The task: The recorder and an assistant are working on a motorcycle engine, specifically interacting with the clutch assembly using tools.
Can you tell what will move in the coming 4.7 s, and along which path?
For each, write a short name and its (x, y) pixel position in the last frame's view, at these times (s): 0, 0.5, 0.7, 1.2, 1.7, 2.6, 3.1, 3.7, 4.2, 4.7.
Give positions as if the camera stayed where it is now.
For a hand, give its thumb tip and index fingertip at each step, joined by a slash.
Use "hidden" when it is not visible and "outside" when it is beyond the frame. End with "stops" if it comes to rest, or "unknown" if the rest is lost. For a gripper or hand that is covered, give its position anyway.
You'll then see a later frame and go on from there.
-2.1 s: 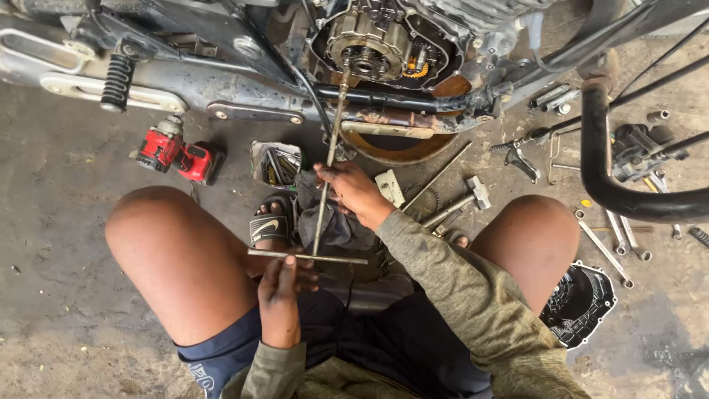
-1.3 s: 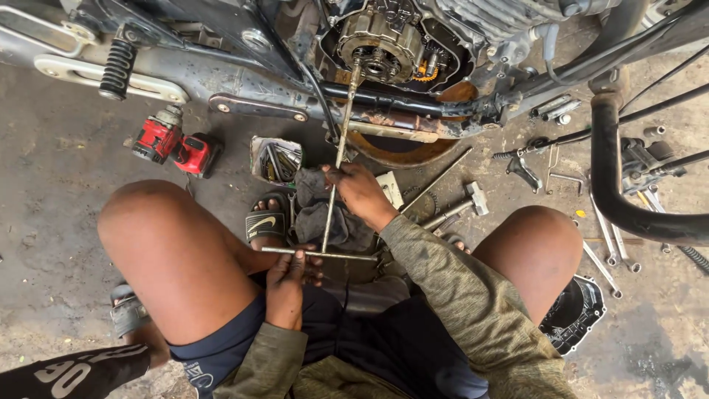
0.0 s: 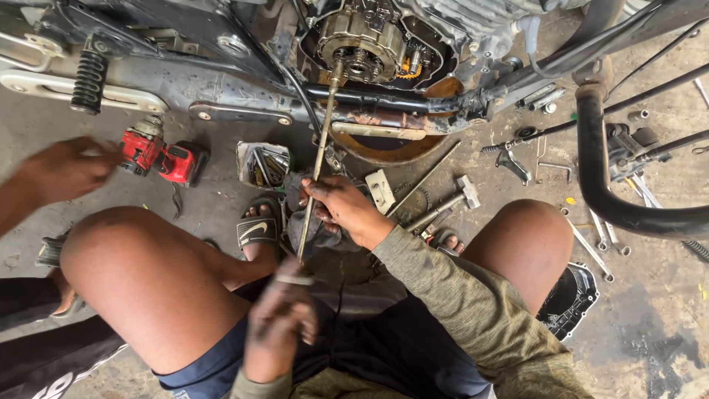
metal T-handle socket wrench: (317, 168) (320, 171) (317, 168) (309, 172) (309, 176) (308, 172) (324, 179) (348, 180) (354, 178) (352, 176)
left hand: (302, 316)/(296, 258) (352, 338)/(338, 278) (294, 293)/(276, 245) (245, 288)/(281, 285) (288, 272)/(301, 248) (295, 261)/(279, 236) (325, 280)/(293, 256) (305, 254)/(328, 250) (315, 254)/(342, 255) (330, 259)/(335, 249)
right hand: (305, 183)/(305, 206) (307, 173)/(306, 187) (306, 169)/(305, 190) (302, 164)/(297, 189) (303, 160)/(304, 177) (305, 155)/(305, 171) (317, 167)/(319, 190) (343, 168)/(344, 184) (349, 167)/(356, 185) (347, 160)/(351, 180)

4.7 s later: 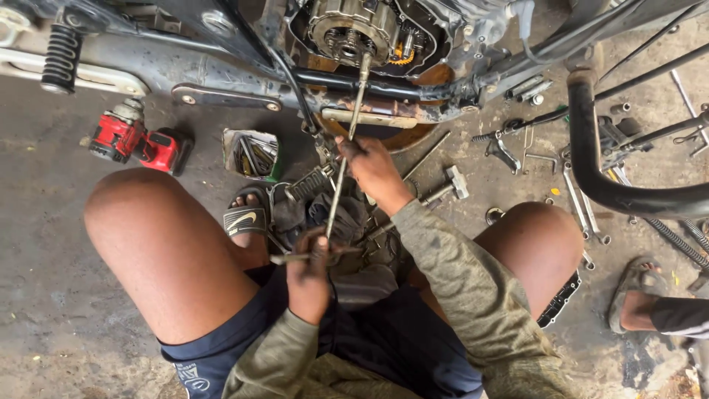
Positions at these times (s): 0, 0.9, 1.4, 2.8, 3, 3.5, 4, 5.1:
left hand: (323, 240)/(328, 231) (346, 279)/(340, 240) (324, 258)/(281, 214) (310, 258)/(293, 246) (321, 246)/(288, 210) (329, 254)/(302, 217) (305, 257)/(302, 246) (341, 238)/(330, 218)
right hand: (341, 141)/(344, 162) (323, 172)/(321, 182) (322, 161)/(321, 180) (331, 142)/(329, 155) (331, 140)/(327, 154) (337, 138)/(328, 145) (335, 134)/(329, 146) (341, 136)/(341, 140)

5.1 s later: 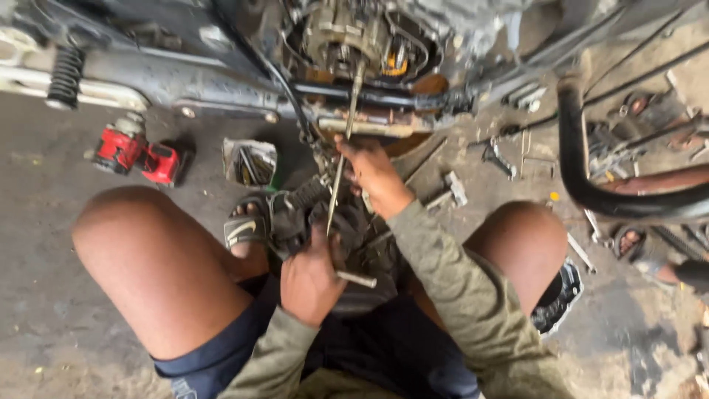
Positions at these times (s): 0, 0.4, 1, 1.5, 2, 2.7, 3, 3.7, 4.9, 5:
metal T-handle socket wrench: (342, 161) (327, 168) (334, 170) (335, 169) (334, 171) (329, 178) (331, 171) (328, 161) (320, 162) (310, 167)
left hand: (338, 243)/(327, 223) (320, 244)/(322, 224) (324, 246)/(322, 221) (328, 248)/(317, 218) (333, 248)/(321, 222) (324, 246)/(319, 221) (324, 248)/(316, 222) (323, 244)/(309, 215) (314, 238)/(309, 211) (290, 228)/(318, 219)
right hand: (341, 143)/(341, 147) (323, 145)/(319, 158) (330, 143)/(328, 158) (336, 141)/(331, 147) (331, 146)/(331, 158) (328, 150)/(327, 163) (329, 142)/(328, 155) (329, 131)/(321, 141) (323, 127)/(314, 144) (311, 153)/(305, 172)

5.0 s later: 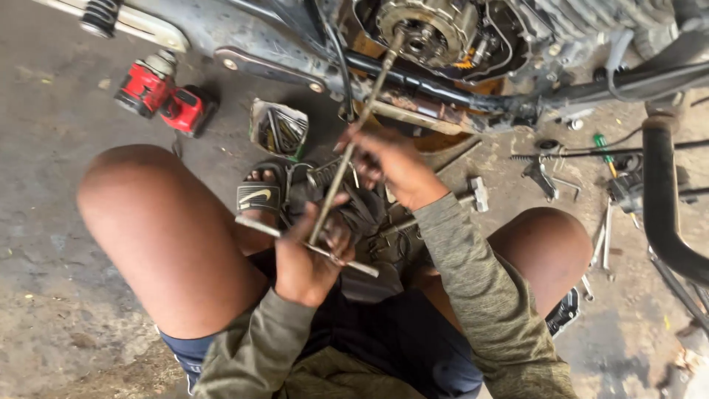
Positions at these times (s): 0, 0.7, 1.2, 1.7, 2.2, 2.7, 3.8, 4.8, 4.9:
metal T-handle socket wrench: (352, 146) (361, 143) (361, 153) (362, 148) (360, 157) (380, 161) (395, 151) stops
left hand: (322, 208)/(350, 203) (300, 232)/(339, 258) (300, 274)/(277, 258) (269, 276)/(253, 262) (263, 267)/(249, 254) (276, 263)/(266, 249) (360, 267)/(345, 257) (250, 271)/(261, 273) (249, 272)/(259, 273)
right hand: (356, 131)/(344, 150) (340, 179)/(325, 180) (344, 187)/(331, 188) (344, 187)/(325, 178) (346, 190)/(333, 183) (361, 213)/(361, 204) (376, 201)/(369, 191) (369, 203)/(354, 197) (369, 200)/(344, 183)

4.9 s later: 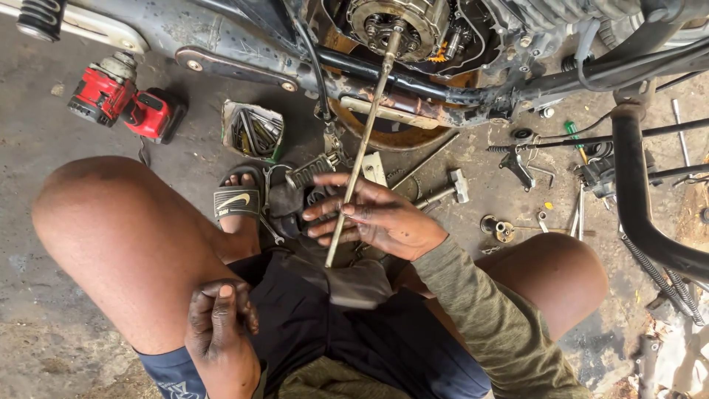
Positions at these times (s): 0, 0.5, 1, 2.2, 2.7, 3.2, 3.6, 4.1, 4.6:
metal T-handle socket wrench: (361, 153) (360, 150) (360, 156) (365, 166) (347, 151) (342, 159) (344, 151) (337, 152) (350, 152)
left hand: (224, 290)/(236, 290) (229, 282)/(239, 282) (242, 281)/(248, 278) (266, 278)/(269, 266) (329, 274)/(294, 243) (305, 266)/(321, 280) (313, 257)/(318, 272) (311, 262)/(255, 234) (301, 274)/(274, 254)
right hand: (344, 205)/(317, 189) (342, 207)/(323, 196) (347, 209)/(329, 201) (352, 214)/(353, 214) (334, 195)/(333, 191) (330, 197)/(307, 183) (330, 190)/(321, 188) (321, 192)/(314, 189) (332, 175)/(325, 172)

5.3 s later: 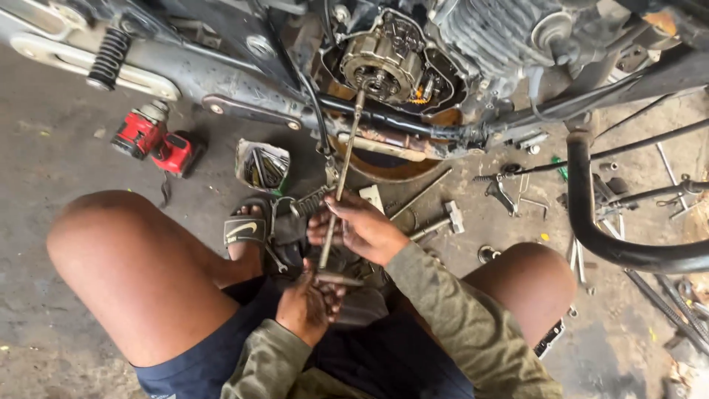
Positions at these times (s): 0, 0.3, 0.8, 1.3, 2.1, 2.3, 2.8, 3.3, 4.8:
metal T-handle socket wrench: (341, 183) (338, 181) (334, 179) (336, 180) (362, 179) (361, 181) (358, 181) (359, 187) (355, 187)
left hand: (304, 264)/(333, 285) (312, 287)/(285, 276) (265, 272)/(295, 299) (217, 300)/(235, 340) (314, 291)/(302, 288) (333, 281)/(304, 280) (312, 261)/(335, 280) (328, 282)/(314, 270) (325, 287)/(319, 278)
right hand: (329, 204)/(321, 203) (332, 210)/(318, 200) (326, 214)/(310, 204) (325, 218)/(310, 207) (347, 215)/(346, 212) (346, 215)/(344, 208) (341, 216)/(340, 211) (342, 217)/(340, 211) (341, 208)/(338, 201)

